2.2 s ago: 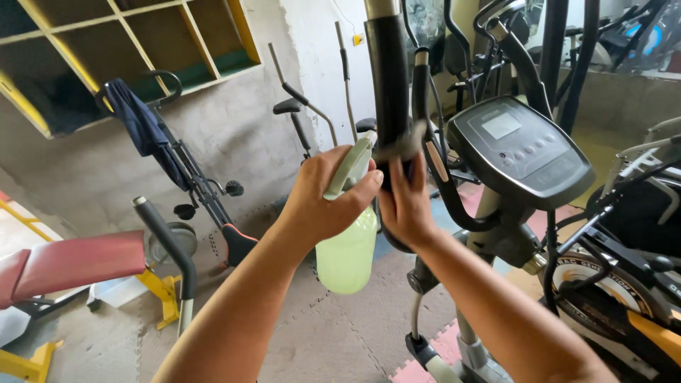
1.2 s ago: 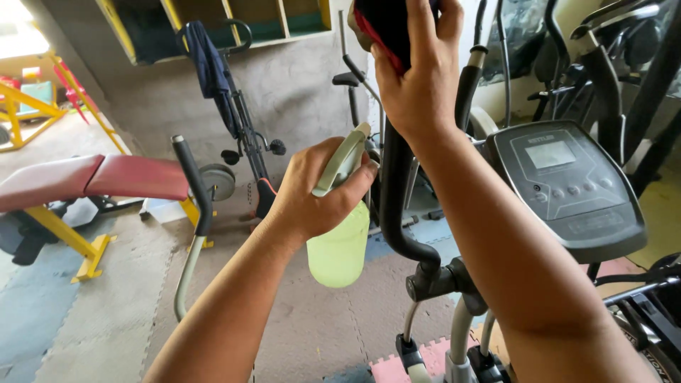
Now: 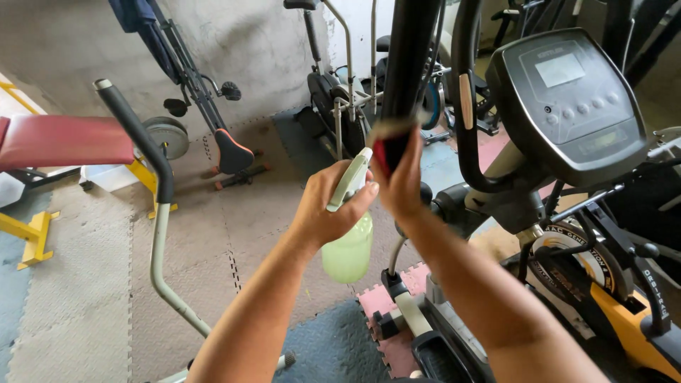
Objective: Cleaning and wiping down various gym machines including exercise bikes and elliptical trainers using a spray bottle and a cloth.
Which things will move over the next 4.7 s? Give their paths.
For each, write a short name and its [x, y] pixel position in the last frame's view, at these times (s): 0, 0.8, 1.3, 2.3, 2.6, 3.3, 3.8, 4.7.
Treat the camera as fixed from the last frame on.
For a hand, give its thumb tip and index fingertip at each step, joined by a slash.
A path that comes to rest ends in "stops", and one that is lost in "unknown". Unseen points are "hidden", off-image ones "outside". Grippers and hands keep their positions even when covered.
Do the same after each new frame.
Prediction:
green spray bottle: [347, 234] [359, 236] [375, 224] [341, 256] [346, 258] [385, 253] [405, 252] [380, 229]
dark and red cleaning cloth: [390, 144] [400, 184] [395, 138] [351, 145] [375, 140] [423, 216] [424, 210] [386, 153]
left hand: [372, 185]/[368, 179] [371, 203]/[373, 193] [376, 190]/[378, 181] [351, 223]/[355, 212] [355, 229]/[359, 218] [394, 227]/[394, 220] [413, 227]/[414, 221] [378, 205]/[379, 196]
right hand: [373, 153]/[417, 125] [403, 198]/[409, 164] [385, 164]/[405, 107] [366, 165]/[357, 142] [362, 147]/[411, 124] [425, 215]/[435, 198] [435, 193]/[420, 196] [382, 152]/[387, 128]

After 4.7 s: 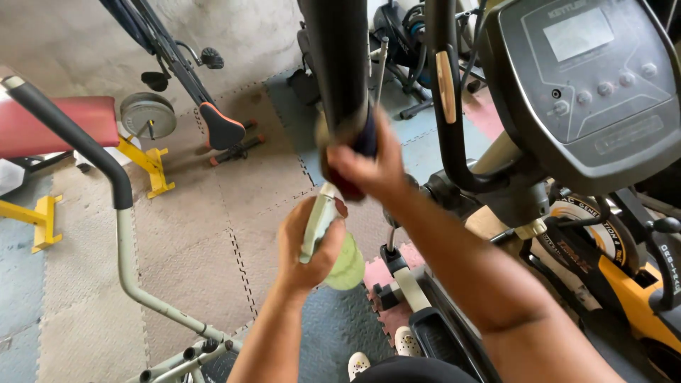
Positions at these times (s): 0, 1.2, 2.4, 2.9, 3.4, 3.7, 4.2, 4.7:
green spray bottle: [338, 250] [294, 236] [269, 236] [264, 239] [284, 230] [274, 221] [264, 227] [289, 236]
dark and red cleaning cloth: [346, 154] outside outside outside outside outside [365, 87] [354, 80]
left hand: [336, 221]/[337, 210] [300, 197]/[302, 175] [279, 176]/[291, 148] [276, 186]/[285, 158] [292, 182]/[298, 159] [279, 175]/[284, 158] [269, 185]/[272, 173] [293, 193]/[298, 177]
right hand: [339, 155]/[347, 122] [267, 48]/outside outside [281, 12]/outside outside [300, 80]/[296, 27] [326, 132]/[341, 117] unknown

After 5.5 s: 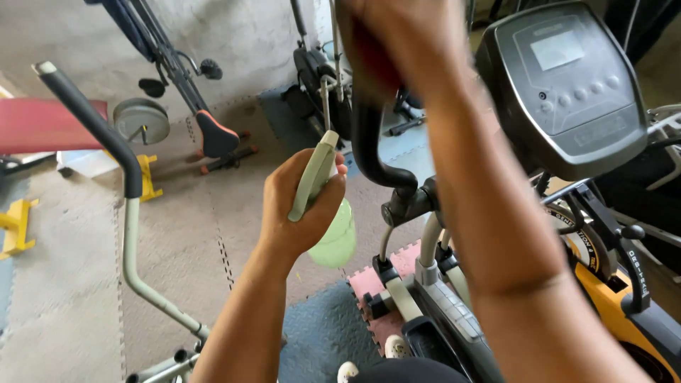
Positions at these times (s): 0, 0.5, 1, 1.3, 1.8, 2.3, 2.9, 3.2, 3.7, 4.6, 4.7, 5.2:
green spray bottle: [332, 218] [349, 225] [340, 223] [338, 235] [353, 247] [385, 257] [394, 267] [404, 266] [401, 261] [353, 243] [348, 242] [338, 238]
dark and red cleaning cloth: [370, 59] [390, 174] [372, 166] [361, 161] [423, 186] [424, 207] [426, 174] [422, 188] [416, 212] [419, 203] [420, 201] [370, 232]
left hand: [336, 182]/[339, 169] [353, 186]/[354, 176] [341, 186]/[342, 176] [341, 201]/[342, 192] [360, 219]/[361, 211] [393, 229]/[395, 224] [403, 239]/[403, 232] [411, 241]/[411, 234] [407, 238]/[406, 232] [372, 222]/[372, 218] [368, 222]/[370, 217] [354, 216]/[357, 210]
right hand: [348, 51]/[378, 22] [385, 192]/[388, 147] unknown

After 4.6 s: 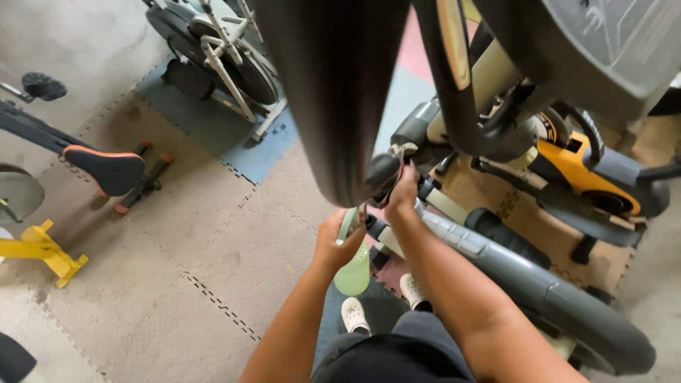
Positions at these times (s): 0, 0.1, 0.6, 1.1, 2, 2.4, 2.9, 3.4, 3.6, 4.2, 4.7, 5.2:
green spray bottle: [352, 262] [346, 264] [332, 263] [313, 276] [384, 262] [404, 257] [427, 259] [449, 266] [472, 266] [496, 306] [493, 254] [453, 271]
dark and red cleaning cloth: [396, 170] [396, 166] [358, 228] [378, 209] [416, 172] [377, 147] [390, 157] [501, 186] [515, 148] [490, 144] [515, 187] [479, 124]
left hand: [363, 227]/[360, 221] [359, 230]/[358, 222] [338, 229]/[338, 219] [316, 245]/[317, 235] [392, 230]/[388, 217] [410, 227]/[406, 215] [430, 225]/[425, 212] [448, 228]/[442, 217] [471, 227]/[465, 220] [505, 262]/[499, 246] [514, 201]/[503, 192] [460, 229]/[451, 212]
right hand: [408, 162]/[389, 158] [413, 160]/[398, 154] [366, 205]/[353, 205] [361, 197]/[360, 183] [436, 184]/[425, 166] [385, 147]/[389, 141] [407, 174]/[397, 153] [508, 198]/[501, 179] [516, 186]/[535, 133] [479, 187]/[493, 150] [552, 165]/[515, 162] [445, 149]/[488, 88]

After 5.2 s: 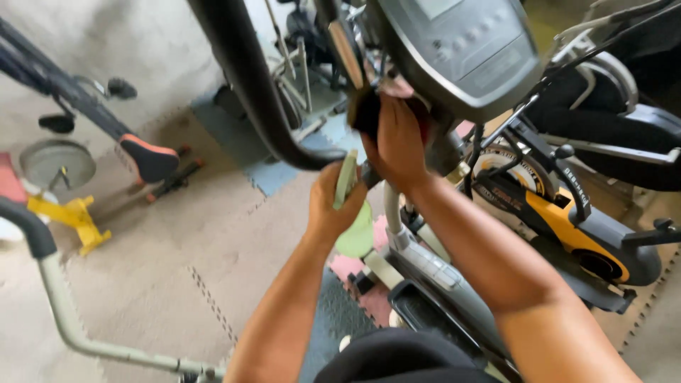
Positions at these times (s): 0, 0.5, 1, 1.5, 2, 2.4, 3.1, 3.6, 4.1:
green spray bottle: [353, 218] [352, 215] [367, 203] [359, 211] [352, 213] [353, 204] [340, 154] [336, 165] [346, 129]
dark and red cleaning cloth: [383, 115] [391, 138] [393, 132] [438, 138] [352, 96] [406, 131] [325, 4] [351, 21] outside
left hand: [361, 186]/[356, 174] [355, 178]/[352, 168] [370, 168]/[366, 157] [359, 178]/[357, 169] [352, 178]/[348, 168] [356, 164]/[354, 156] [343, 104]/[332, 95] [336, 116]/[330, 99] [343, 80]/[337, 67]
right hand: [363, 132]/[384, 88] [382, 175]/[375, 140] [372, 156]/[370, 115] [428, 160]/[416, 144] [333, 81]/[369, 18] [393, 161]/[395, 118] [313, 25]/outside [333, 101]/[334, 83] [306, 11]/outside

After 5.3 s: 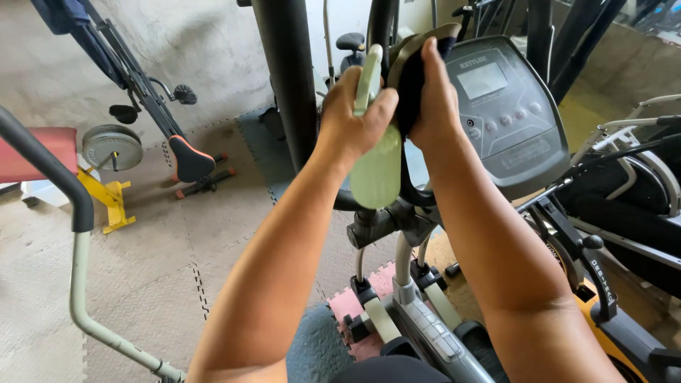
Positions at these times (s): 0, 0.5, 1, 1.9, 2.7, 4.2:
green spray bottle: [376, 151] [377, 144] [365, 170] [363, 166] [352, 197] [376, 242]
dark and red cleaning cloth: [413, 72] [411, 46] [431, 10] outside [375, 82] [515, 144]
left hand: [389, 90]/[376, 84] [393, 82]/[377, 67] [375, 116]/[373, 101] [379, 117]/[376, 103] [364, 153]/[366, 137] [405, 209]/[405, 202]
right hand: [432, 42]/[403, 52] [407, 40]/[393, 41] [328, 37]/[346, 22] [336, 71]/[349, 65] [362, 101]/[398, 51] [496, 158]/[513, 129]

